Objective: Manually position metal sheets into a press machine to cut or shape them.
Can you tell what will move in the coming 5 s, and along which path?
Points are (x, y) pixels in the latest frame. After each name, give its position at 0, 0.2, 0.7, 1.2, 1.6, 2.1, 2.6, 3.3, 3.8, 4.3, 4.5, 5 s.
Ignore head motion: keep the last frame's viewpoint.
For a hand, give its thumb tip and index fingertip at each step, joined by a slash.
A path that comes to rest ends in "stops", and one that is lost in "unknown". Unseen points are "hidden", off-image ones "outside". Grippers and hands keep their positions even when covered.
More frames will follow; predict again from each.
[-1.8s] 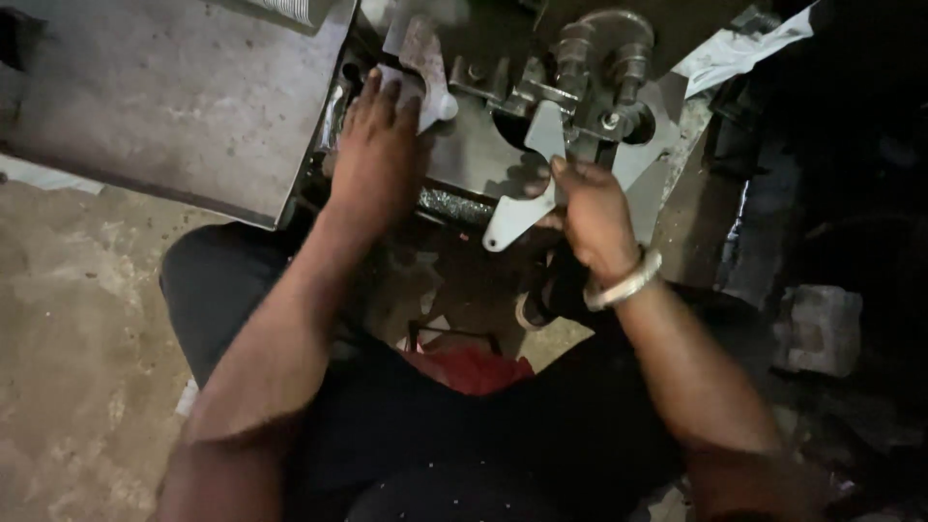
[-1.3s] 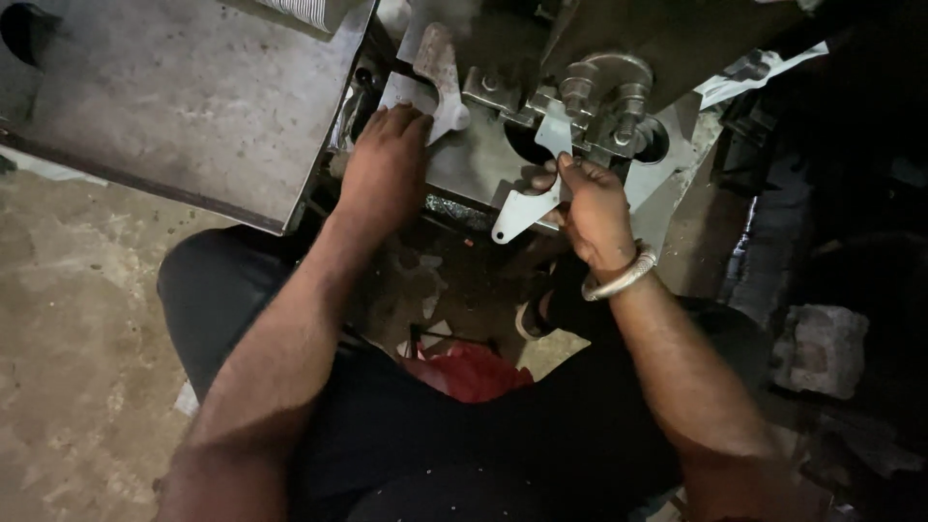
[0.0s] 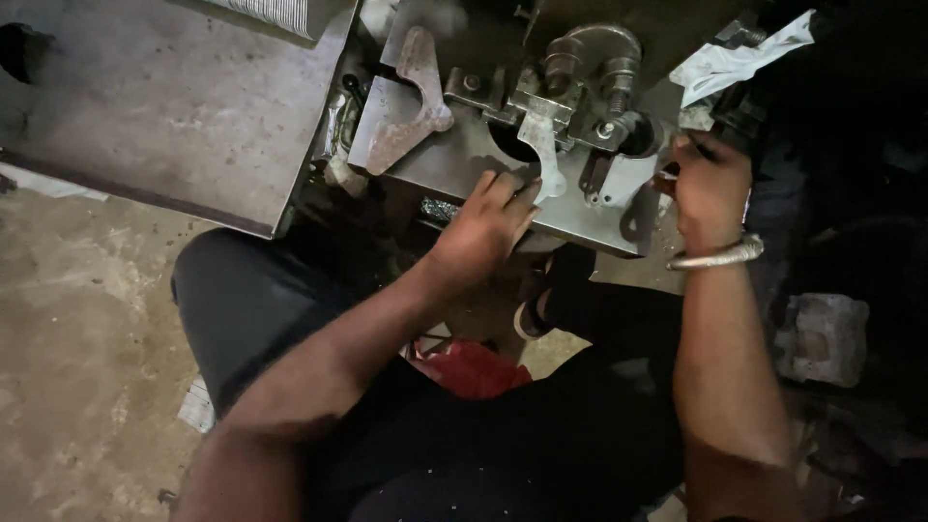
flat notched metal plate: (545, 167) (545, 167) (544, 152) (538, 186) (539, 171) (529, 164) (668, 153) hidden hidden hidden hidden hidden
flat notched metal plate: (420, 106) (420, 106) (420, 106) (420, 106) (434, 86) (468, 133) (558, 155) (503, 168) (513, 198) (523, 228) (527, 240) (644, 181)
flat notched metal plate: hidden hidden hidden hidden hidden (425, 103) (425, 103) (425, 103) (439, 99) (456, 117) (471, 124) (546, 146)
left hand: (528, 220)/(539, 192) (526, 222)/(536, 188) (534, 218)/(538, 188) (435, 137)/(417, 98) (413, 147)/(418, 108) (487, 207)/(496, 181) (532, 213)/(540, 176) (547, 210)/(550, 177) (462, 169)/(456, 123) (445, 170)/(448, 154) (469, 180)/(472, 153) (531, 212)/(543, 179)
right hand: (679, 141)/(678, 133) (674, 134)/(674, 125) (552, 212)/(545, 161) (549, 164)/(531, 180) (554, 148)/(540, 159) (548, 150)/(539, 160) (692, 140)/(691, 139) (565, 194)/(569, 164) unknown

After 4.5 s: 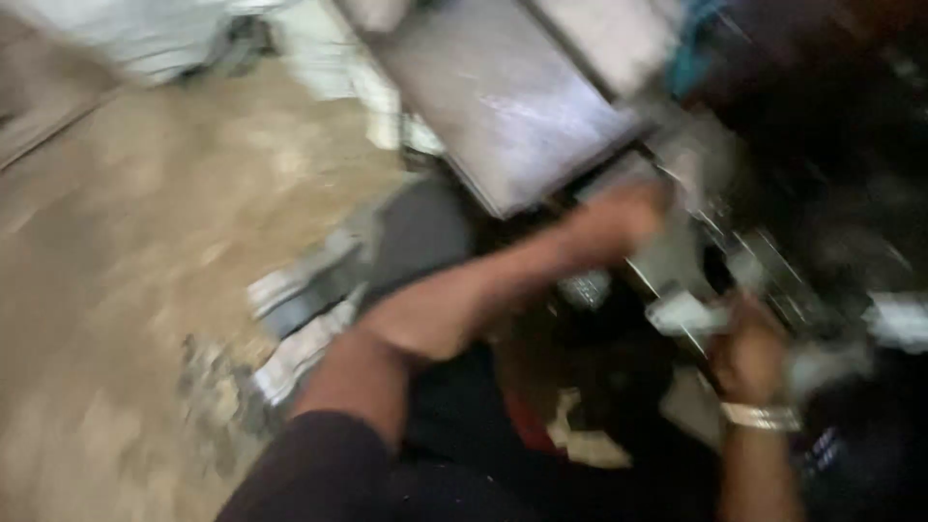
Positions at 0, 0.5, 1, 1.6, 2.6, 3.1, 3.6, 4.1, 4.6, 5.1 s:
flat notched metal plate: (710, 302) (921, 308) outside outside outside outside hidden hidden hidden hidden
flat notched metal plate: (679, 181) (754, 234) (767, 242) (771, 241) (732, 266) (737, 259) (833, 338) (895, 306) stops
flat notched metal plate: hidden (682, 142) (682, 142) (682, 142) (682, 142) (700, 142) (767, 261) (781, 250) (792, 237) (759, 285)
left hand: (651, 225)/(667, 205) (701, 282)/(729, 261) (711, 286)/(744, 260) (708, 290)/(739, 268) (637, 191)/(647, 160) (639, 177)/(662, 155) (680, 281)/(741, 271) (700, 291)/(737, 268) (698, 293)/(735, 267) (655, 197)/(673, 153)
right hand: (718, 330)/(736, 296) (868, 315)/(865, 315) (907, 294)/outside (769, 280)/(835, 277) (747, 257)/(723, 261) (747, 248)/(728, 247) (832, 337)/(819, 343) (900, 292)/(917, 294) (747, 303)/(778, 269) (752, 272)/(731, 271)

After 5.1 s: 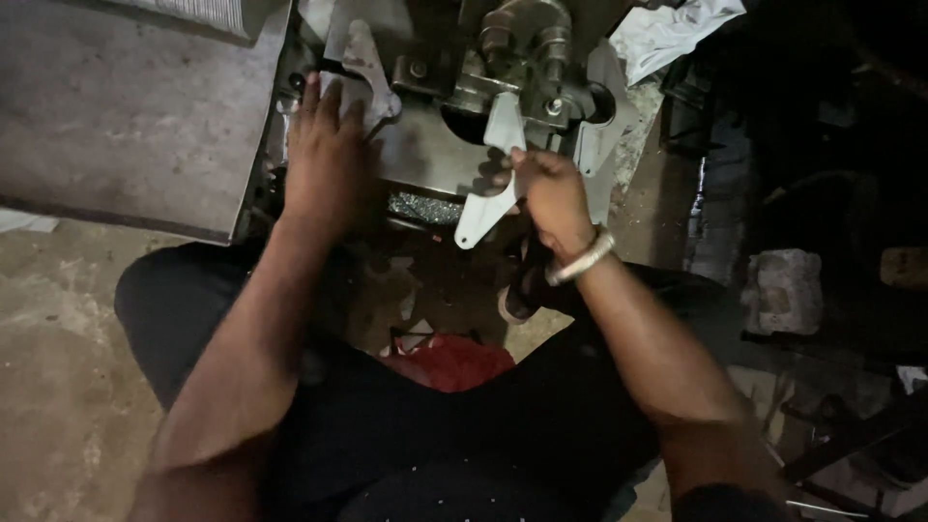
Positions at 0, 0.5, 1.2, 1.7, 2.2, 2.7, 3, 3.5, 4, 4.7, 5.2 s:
flat notched metal plate: (503, 171) (479, 158) (464, 153) (615, 112) (588, 118) (588, 118) (588, 118) (588, 118) (588, 118) hidden hidden
flat notched metal plate: (376, 84) (356, 86) (394, 132) (486, 136) (484, 140) (453, 198) (474, 163) (467, 160) (517, 185) (588, 129) (588, 129)
rusty notched metal plate: hidden hidden (339, 98) (339, 98) (339, 98) (339, 98) (339, 98) (341, 90) (467, 139) (473, 133) (458, 131)
left hand: (382, 150)/(362, 102) (349, 158)/(349, 112) (430, 205)/(440, 174) (478, 201)/(486, 160) (480, 205)/(487, 164) (462, 199)/(452, 147) (363, 143)/(350, 102) (362, 164)/(358, 120) (456, 205)/(474, 171) (474, 205)/(482, 162) (465, 211)/(470, 175)
right hand: (508, 156)/(497, 164) (490, 135)/(482, 147) (486, 141)/(484, 155) (641, 93)/(639, 92) (639, 115)/(647, 108) (484, 202)/(478, 181) (488, 141)/(475, 155) (483, 137)/(471, 151) (538, 177)/(537, 171) (625, 97)/(634, 80) (478, 199)/(467, 160)

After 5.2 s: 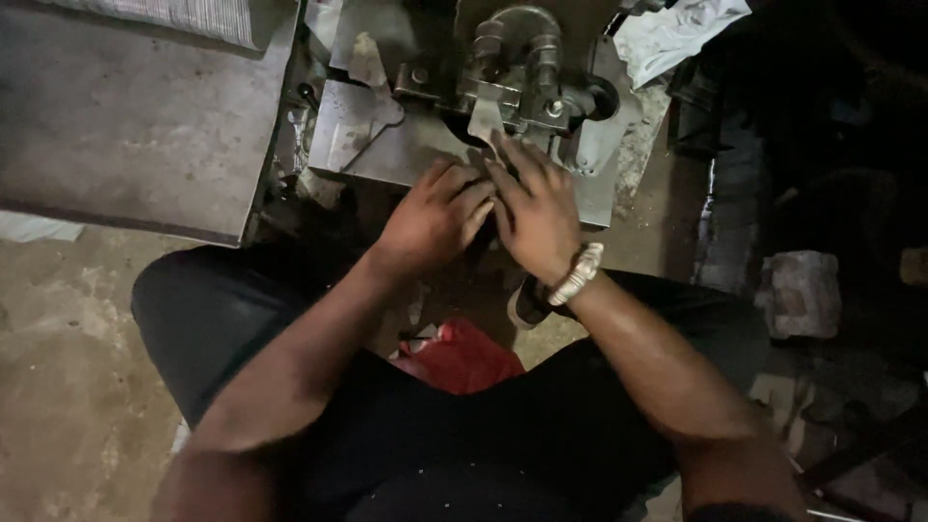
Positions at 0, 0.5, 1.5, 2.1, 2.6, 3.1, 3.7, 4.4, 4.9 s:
rusty notched metal plate: (487, 133) (495, 179) (585, 153) (610, 115) (610, 115) (610, 115) (610, 115) hidden hidden
flat notched metal plate: (373, 106) (383, 108) (499, 130) (505, 143) (481, 115) (492, 151) (494, 150) (637, 116) (605, 115)
flat notched metal plate: hidden hidden (374, 88) (374, 88) (374, 88) (374, 88) (390, 110) (507, 128) (512, 137)
left hand: (486, 212)/(493, 177) (375, 152)/(365, 125) (489, 189)/(494, 152) (498, 205)/(502, 159) (488, 196)/(488, 159) (397, 175)/(372, 110) (396, 176)/(388, 126) (486, 193)/(501, 159) (501, 199)/(508, 156)
right hand: (500, 200)/(490, 161) (512, 155)/(507, 178) (611, 153)/(603, 147) (662, 99)/(669, 89) (501, 175)/(491, 140) (515, 128)/(503, 141) (515, 129)/(501, 139) (658, 115)/(650, 117) (653, 93)/(668, 83)

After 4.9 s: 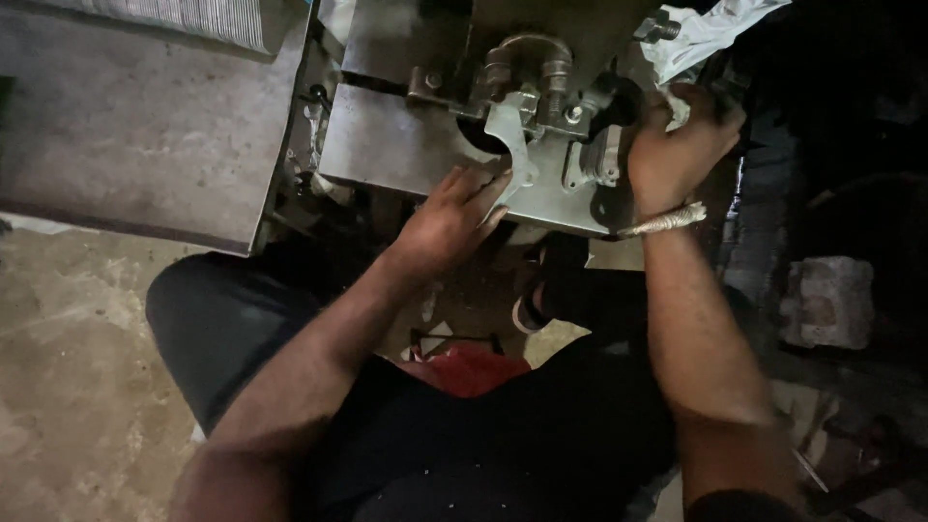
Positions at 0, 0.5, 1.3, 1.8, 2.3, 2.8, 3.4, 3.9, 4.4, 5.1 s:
flat notched metal plate: (513, 155) (467, 193) (500, 171) (575, 170) (609, 138) hidden hidden hidden hidden hidden
stack of punched metal plates: hidden hidden hidden hidden hidden (617, 122) (618, 123) (633, 146) (623, 141) (594, 151)
left hand: (504, 214)/(509, 171) (464, 211)/(456, 161) (410, 147)/(418, 149) (465, 166)/(464, 160) (535, 234)/(536, 221) (652, 160)/(671, 95) (640, 187)/(665, 123) (625, 181)/(652, 115) (637, 171)/(650, 118) (612, 116)/(614, 90)
right hand: (657, 105)/(673, 94) (494, 209)/(484, 181) (519, 148)/(506, 166) (604, 156)/(596, 152) (672, 110)/(679, 104) (673, 113)/(649, 133) (612, 109)/(604, 98) (671, 85)/(632, 111) (700, 80)/(642, 102) (610, 143)/(625, 105)

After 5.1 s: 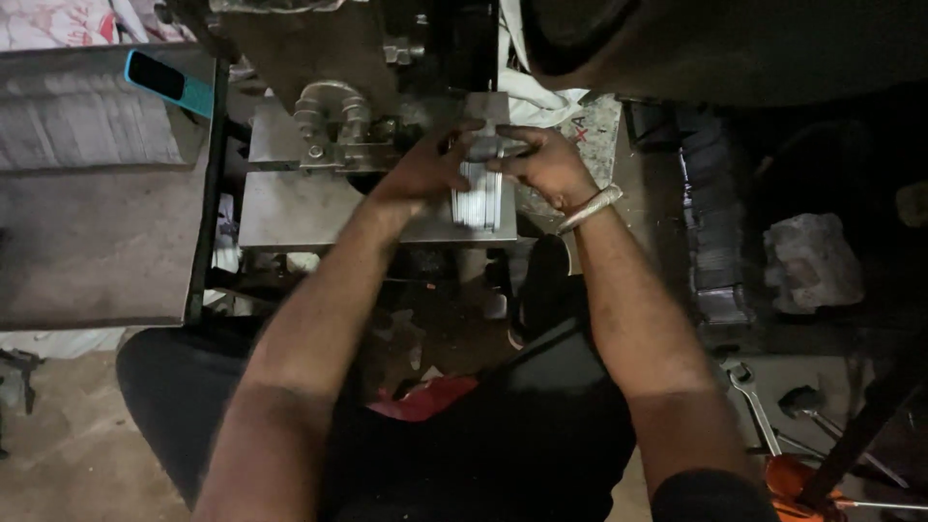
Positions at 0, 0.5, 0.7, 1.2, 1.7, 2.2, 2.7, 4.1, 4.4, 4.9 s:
stack of punched metal plates: (480, 177) (477, 177) (476, 173) (484, 177) (487, 177) (489, 181) (485, 175) (517, 195) (510, 194) (548, 218)
left hand: (476, 144)/(480, 120) (461, 145)/(471, 135) (469, 139)/(477, 133) (471, 168)/(478, 129) (470, 181)/(465, 129) (487, 162)/(495, 134) (503, 163)/(502, 133) (440, 333)/(441, 329) (437, 333)/(437, 326) (387, 358)/(401, 302)
right hand: (491, 166)/(499, 129) (468, 164)/(477, 131) (465, 166)/(480, 132) (475, 162)/(487, 131) (483, 163)/(497, 133) (478, 169)/(497, 137) (477, 162)/(510, 128) (489, 173)/(512, 171) (487, 169)/(508, 176) (573, 197)/(567, 203)

